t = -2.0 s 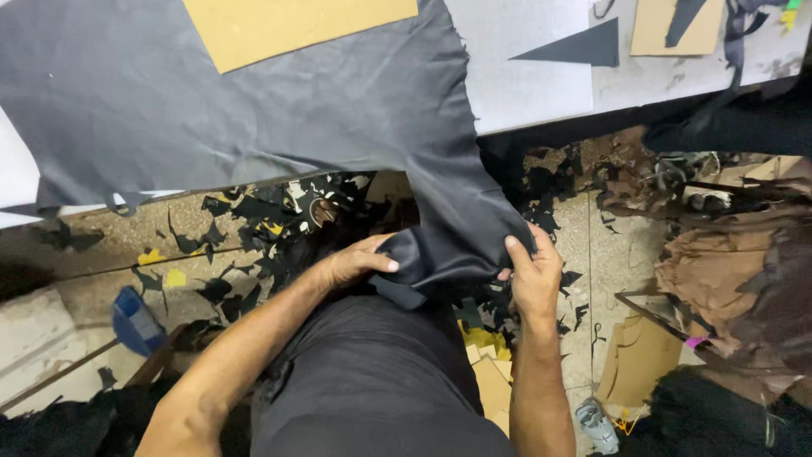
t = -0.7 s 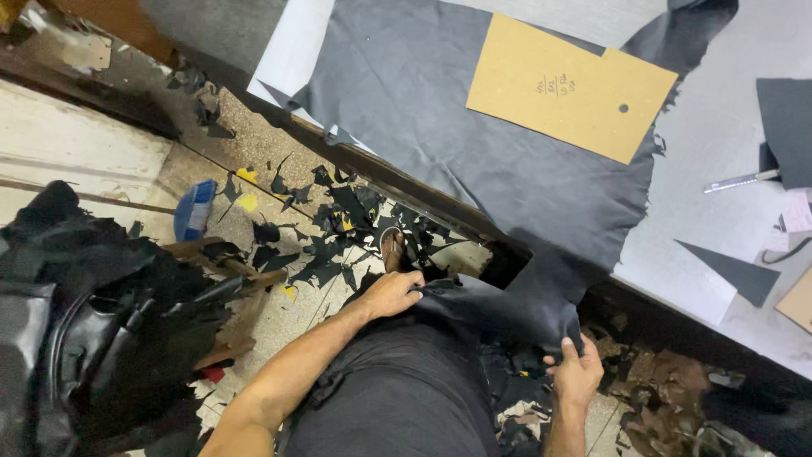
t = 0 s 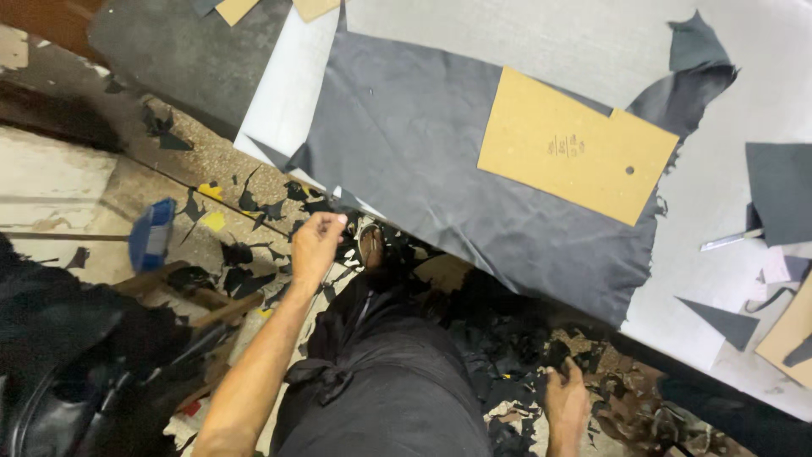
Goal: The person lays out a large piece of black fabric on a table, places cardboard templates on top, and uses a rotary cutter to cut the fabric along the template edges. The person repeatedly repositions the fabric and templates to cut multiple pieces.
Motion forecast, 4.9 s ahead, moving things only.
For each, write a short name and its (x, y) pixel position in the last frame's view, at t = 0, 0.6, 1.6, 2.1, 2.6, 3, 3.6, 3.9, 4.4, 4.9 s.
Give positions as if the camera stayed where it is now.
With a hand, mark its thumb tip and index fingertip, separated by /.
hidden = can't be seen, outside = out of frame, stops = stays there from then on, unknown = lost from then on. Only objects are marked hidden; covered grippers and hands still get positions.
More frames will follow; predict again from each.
slim metal cutting knife: (731, 239) (731, 239) (731, 239) (731, 239) (731, 239) (731, 239) (731, 239) (746, 238) (711, 199) (619, 131)
left hand: (345, 216)/(342, 220) (306, 225)/(298, 237) (351, 257)/(346, 255) (296, 178)/(280, 163) (303, 189)/(288, 186) (320, 148)/(304, 147) (479, 176)/(474, 157) (544, 194)/(552, 155) (594, 231)/(608, 177) (600, 231)/(610, 175)
right hand: (549, 363)/(568, 353) (458, 334)/(460, 320) (609, 258)/(617, 244) (592, 235)/(607, 220) (515, 279)/(525, 263) (631, 347)/(648, 341) (719, 259)/(713, 241) (739, 242)/(747, 237) (706, 212)/(716, 203) (629, 143)/(625, 128)

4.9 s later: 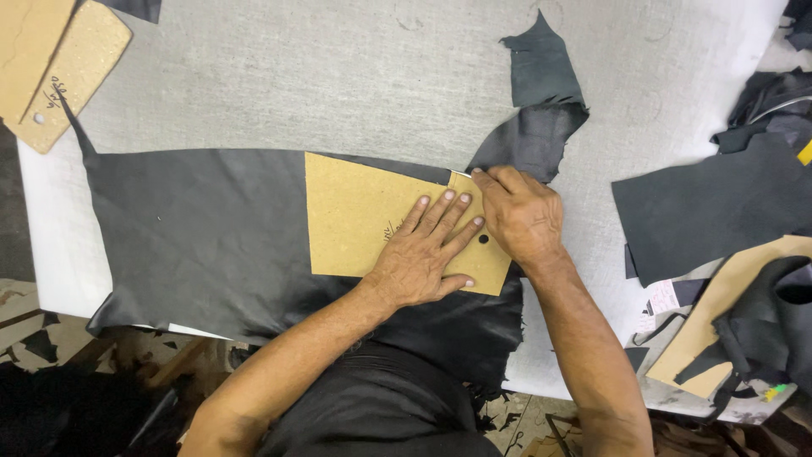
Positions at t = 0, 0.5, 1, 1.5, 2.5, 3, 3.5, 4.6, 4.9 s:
slim metal cutting knife: (472, 176) (576, 210) (533, 210) (500, 319) (337, 243) (341, 285) (508, 296) (394, 173) (476, 196)
left hand: (474, 285)/(479, 218) (471, 284)/(488, 215) (473, 275)/(516, 199) (481, 277)/(514, 205) (383, 173)/(449, 184) (363, 197)/(442, 171) (343, 236)/(418, 176) (377, 264)/(381, 197) (376, 264)/(380, 200)
right hand: (488, 186)/(480, 170) (591, 219)/(586, 213) (530, 219)/(536, 206) (497, 335)/(503, 326) (335, 250)/(338, 241) (351, 302)/(346, 287) (530, 302)/(506, 283) (421, 202)/(403, 167) (509, 225)/(489, 192)

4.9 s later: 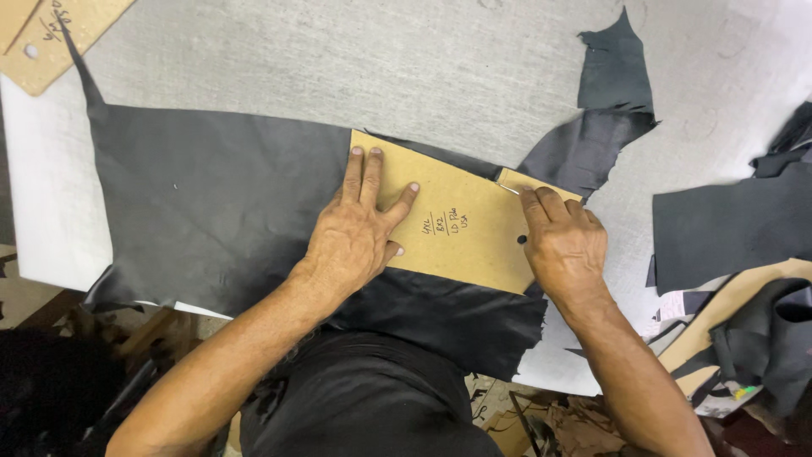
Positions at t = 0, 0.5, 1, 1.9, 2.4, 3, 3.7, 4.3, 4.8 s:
notched cardboard template: (457, 218) (457, 218) (503, 103) outside outside outside outside (458, 185) (496, 455)
slim metal cutting knife: (515, 190) (623, 86) (637, 269) (435, 283) (528, 211) (614, 181) (656, 176) (464, 308) outside
matte grey-green leather panel: (736, 231) (736, 231) (728, 225) (456, 228) (435, 209) (471, 164) outside stops
notched black leather panel: hidden hidden (448, 218) (448, 218) (498, 167) (527, 133) hidden hidden hidden
ragged black leather offcut: hidden (586, 99) (607, 95) stops
left hand: (403, 251)/(414, 185) (404, 256)/(414, 183) (443, 165)/(444, 55) (377, 203)/(358, 174) (360, 158)/(349, 138) (368, 115)/(371, 100) (459, 1)/outside (374, 172)/(379, 169) (370, 313)/(387, 295)
right hand: (543, 223)/(529, 188) (585, 137)/(569, 124) (638, 276)/(677, 259) (441, 274)/(448, 249) (525, 216)/(555, 182) (590, 175)/(605, 160) (647, 175)/(658, 155) (455, 303)/(460, 272) outside

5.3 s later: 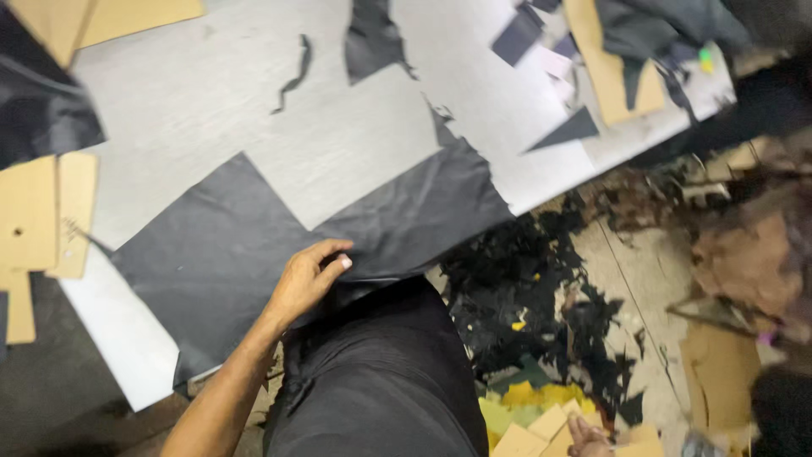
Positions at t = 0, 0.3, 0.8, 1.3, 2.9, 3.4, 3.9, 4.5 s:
slim metal cutting knife: (553, 284) (533, 228) (425, 46) (396, 67) (434, 125) (431, 123) (447, 106) (317, 125)
ragged black leather offcut: (374, 38) (374, 38) (364, 8) (336, 127) (314, 123) stops
narrow rounded cardboard template: hidden hidden hidden hidden hidden (259, 109) (318, 129) (318, 129)
left hand: (344, 262)/(345, 244) (298, 208)/(293, 195) (361, 78)/(348, 86) (285, 200)/(268, 197) unknown
right hand: (594, 398)/(591, 395) (529, 227)/(529, 220) (413, 54)/(415, 47) (389, 81)/(397, 75) (430, 115)/(440, 119) (427, 117)/(436, 119) (432, 116)/(442, 112) (333, 117)/(316, 118)

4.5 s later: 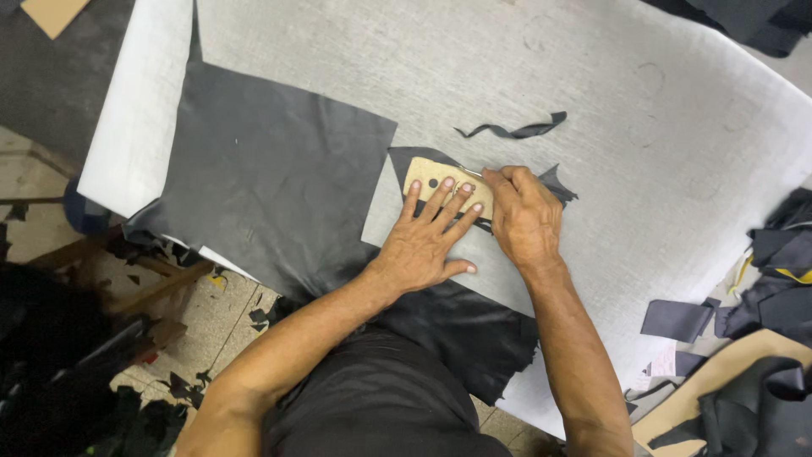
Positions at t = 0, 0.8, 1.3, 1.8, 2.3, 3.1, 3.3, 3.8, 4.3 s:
slim metal cutting knife: (480, 175) (574, 213) (547, 220) (529, 270) (411, 212) (403, 234) (426, 216) (546, 243) (497, 210)
left hand: (478, 273)/(480, 204) (467, 269)/(466, 210) (503, 266)/(527, 210) (502, 256)/(521, 216) (481, 198)/(485, 204) (483, 200)/(496, 206) (465, 203)/(496, 204) (435, 184)/(488, 197) (420, 178)/(420, 137)
right hand: (497, 187)/(486, 172) (591, 231)/(580, 205) (544, 230)/(552, 217) (528, 279)/(536, 265) (406, 210)/(412, 204) (406, 246)/(409, 230) (438, 233)/(429, 215) (554, 247)/(539, 230) (495, 221)/(506, 216)

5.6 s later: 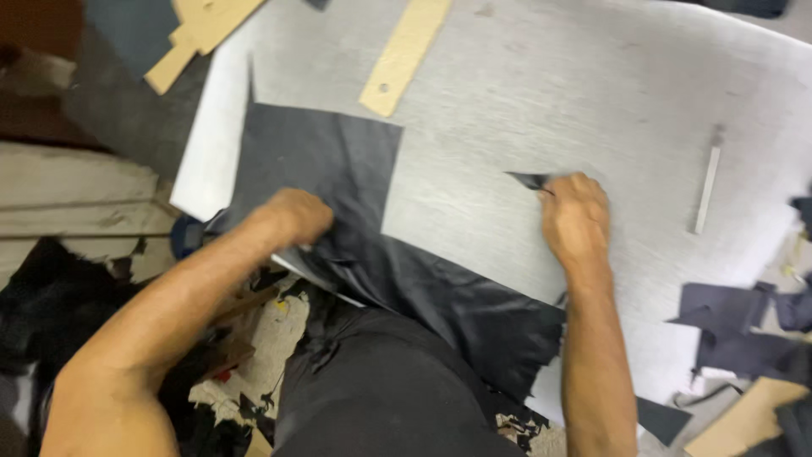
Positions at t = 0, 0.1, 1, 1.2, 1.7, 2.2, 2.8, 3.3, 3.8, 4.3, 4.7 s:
large black leather sheet: (362, 241) (362, 241) (358, 249) (341, 195) (363, 170) stops
curved cardboard template: (755, 419) (755, 419) (755, 419) (755, 419) (755, 419) (755, 419) (795, 386) outside (578, 296) (531, 259) (524, 256)
small pointed leather scrap: (533, 182) (541, 221) hidden hidden hidden hidden hidden hidden hidden hidden hidden
left hand: (304, 238)/(304, 232) (216, 211)/(214, 208) (323, 151)/(308, 143) (307, 77)/(285, 70) (374, 198)/(372, 144) (503, 287)/(538, 240) (475, 247)/(494, 199) (382, 210)/(377, 159) (383, 213)/(382, 164) (494, 257)/(520, 215) (329, 124)/(318, 93)
right hand: (540, 191)/(546, 187) (557, 233)/(562, 229) (596, 348)/(606, 355) (605, 267)/(614, 276) (615, 336)/(632, 335) (522, 378)/(534, 384) (775, 453)/outside outside (594, 407)/(610, 402) (531, 347)/(554, 360) (550, 376)/(581, 388)

